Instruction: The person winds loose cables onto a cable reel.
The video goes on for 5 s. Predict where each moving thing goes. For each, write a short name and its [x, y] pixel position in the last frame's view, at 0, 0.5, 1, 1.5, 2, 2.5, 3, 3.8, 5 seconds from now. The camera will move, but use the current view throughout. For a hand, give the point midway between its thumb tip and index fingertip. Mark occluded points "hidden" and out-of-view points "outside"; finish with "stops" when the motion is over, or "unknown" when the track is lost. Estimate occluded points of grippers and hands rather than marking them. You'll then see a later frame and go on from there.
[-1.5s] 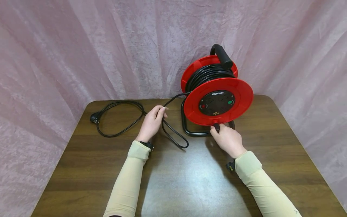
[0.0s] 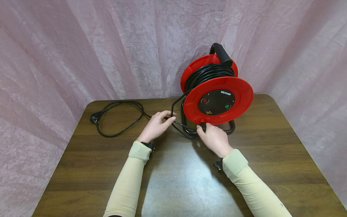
left hand: [174, 117] [174, 117] [175, 116] [175, 116] [175, 118] [176, 126] [176, 127] [178, 130] [176, 132]
right hand: [200, 130] [198, 130] [194, 128] [192, 127] [190, 126] [187, 123] [187, 121] [186, 119] [190, 108]

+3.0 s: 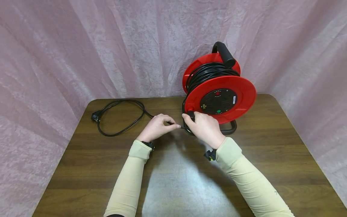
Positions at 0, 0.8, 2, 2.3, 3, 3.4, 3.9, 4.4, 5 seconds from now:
left hand: [177, 127] [180, 130] [177, 131] [178, 131] [177, 128] [177, 125] [176, 122] [176, 120] [174, 117]
right hand: [188, 120] [187, 119] [191, 107] [194, 105] [204, 96] [210, 93] [221, 91] [232, 90] [242, 92]

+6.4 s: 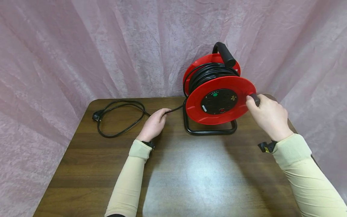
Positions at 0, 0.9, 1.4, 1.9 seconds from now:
black power cable with plug: [146, 113] [145, 113] [144, 113] [139, 111]
left hand: [168, 112] [168, 113] [163, 113] [153, 113]
right hand: [250, 102] [247, 114] [244, 118] [243, 119]

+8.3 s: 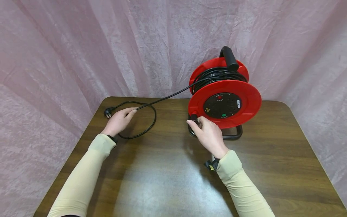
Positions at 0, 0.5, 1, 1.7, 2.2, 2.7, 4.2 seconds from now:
black power cable with plug: [141, 107] [142, 109] [142, 109] [145, 110] [147, 108] [152, 109] [163, 107]
left hand: [135, 109] [137, 110] [138, 109] [143, 112] [145, 108] [150, 110] [162, 109]
right hand: [191, 125] [190, 121] [189, 118] [191, 114] [194, 111] [199, 105] [221, 97]

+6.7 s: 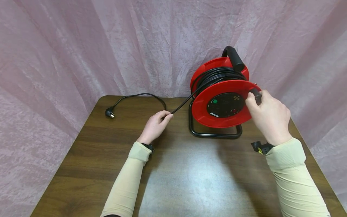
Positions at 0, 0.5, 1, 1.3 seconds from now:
right hand: [254, 100] [259, 107] [259, 108] [260, 112]

